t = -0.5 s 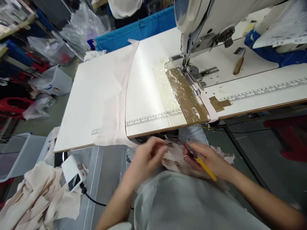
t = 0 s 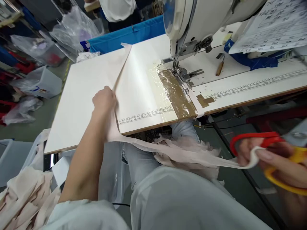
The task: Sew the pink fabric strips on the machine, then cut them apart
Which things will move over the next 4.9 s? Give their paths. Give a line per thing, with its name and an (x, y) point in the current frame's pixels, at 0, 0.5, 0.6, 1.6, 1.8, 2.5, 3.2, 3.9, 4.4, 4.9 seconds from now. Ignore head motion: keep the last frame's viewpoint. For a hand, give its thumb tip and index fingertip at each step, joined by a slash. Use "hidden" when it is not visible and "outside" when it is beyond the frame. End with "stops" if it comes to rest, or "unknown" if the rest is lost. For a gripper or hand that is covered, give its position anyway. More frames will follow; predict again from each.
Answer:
red and yellow scissors: (222, 161) (259, 172) (222, 171) (175, 155) (175, 156) (176, 156) (200, 155) (188, 154) (184, 154) (183, 155)
pink fabric strip: (111, 118) (168, 152) (170, 154) (161, 155) (161, 155) (157, 151) hidden hidden hidden hidden
pink fabric strip: hidden (137, 95) (137, 95) (137, 95) (137, 95) (137, 95) (137, 95) (167, 151) (164, 151) (165, 151)
left hand: (115, 95)/(113, 97) (152, 155)/(152, 158) (158, 157)/(160, 160) (152, 156)/(155, 160) (152, 156)/(155, 160) (144, 150)/(141, 146) (136, 163)/(138, 162) (166, 149)/(166, 153) (162, 148)/(162, 154) (163, 149)/(162, 156)

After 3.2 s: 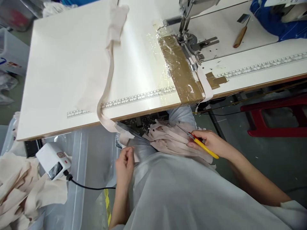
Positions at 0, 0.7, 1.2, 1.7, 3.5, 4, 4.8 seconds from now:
red and yellow scissors: (199, 142) (187, 141) (182, 141) (181, 141) hidden (176, 146) (171, 145)
pink fabric strip: (106, 80) (106, 80) (106, 80) (106, 80) (158, 139) (155, 144) (155, 147)
left hand: (131, 149)/(133, 148) (164, 136)/(163, 141) (159, 135)/(158, 141) (161, 136)/(159, 142) (148, 145)/(150, 147) (146, 147)/(150, 150) (146, 147)/(149, 149)
right hand: (186, 145)/(200, 144) (179, 147)/(191, 143) (175, 146)/(188, 143) (175, 144)/(185, 143) unknown

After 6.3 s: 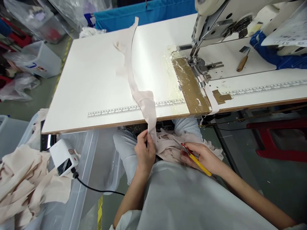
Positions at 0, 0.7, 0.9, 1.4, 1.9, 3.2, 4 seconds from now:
red and yellow scissors: (193, 158) (180, 155) (177, 155) (185, 154) (201, 149) (188, 150) (185, 151)
pink fabric strip: (134, 86) (124, 95) (125, 96) (136, 106) (141, 113) (167, 143) (166, 141)
left hand: (151, 135)/(147, 131) (134, 142)/(133, 141) (140, 147)/(134, 145) (150, 152)/(149, 154) (156, 159)/(156, 158) (165, 144)/(164, 150) (163, 142)/(162, 150)
right hand: (180, 155)/(189, 158) (170, 156)/(170, 155) (166, 157)/(166, 156) (174, 155)/(174, 154) (187, 151)/(187, 150) (181, 156)/(193, 153) (177, 155)/(192, 153)

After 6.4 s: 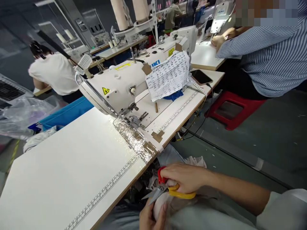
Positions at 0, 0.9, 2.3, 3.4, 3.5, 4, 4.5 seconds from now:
red and yellow scissors: (166, 187) (184, 178) (170, 181) (172, 186) (173, 186) (188, 153) (175, 188)
pink fabric strip: hidden (153, 190) (151, 194) (154, 198) (154, 199) (156, 193) (151, 198)
right hand: (171, 189)/(167, 187) (177, 188)/(188, 182) (165, 191)/(176, 181) (167, 191)/(176, 187) (168, 190)/(178, 186) (177, 161)/(192, 155) (166, 198)/(180, 193)

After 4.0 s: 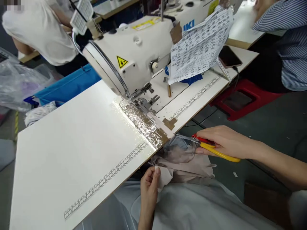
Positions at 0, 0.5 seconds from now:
red and yellow scissors: (205, 144) (184, 172)
right hand: (193, 151)/(209, 146) (176, 180)/(188, 177)

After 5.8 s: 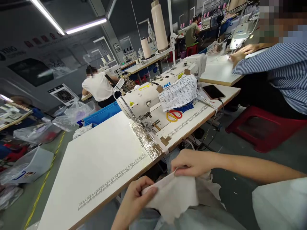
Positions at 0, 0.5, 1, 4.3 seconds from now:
pink fabric strip: (173, 194) (153, 150) (140, 134) (166, 134)
left hand: (157, 186)/(154, 194) (120, 182)/(115, 195) (72, 172)/(75, 168) unknown
right hand: (175, 174)/(175, 176) (173, 119)/(172, 120) (187, 110)/(187, 110) (181, 136)/(177, 129)

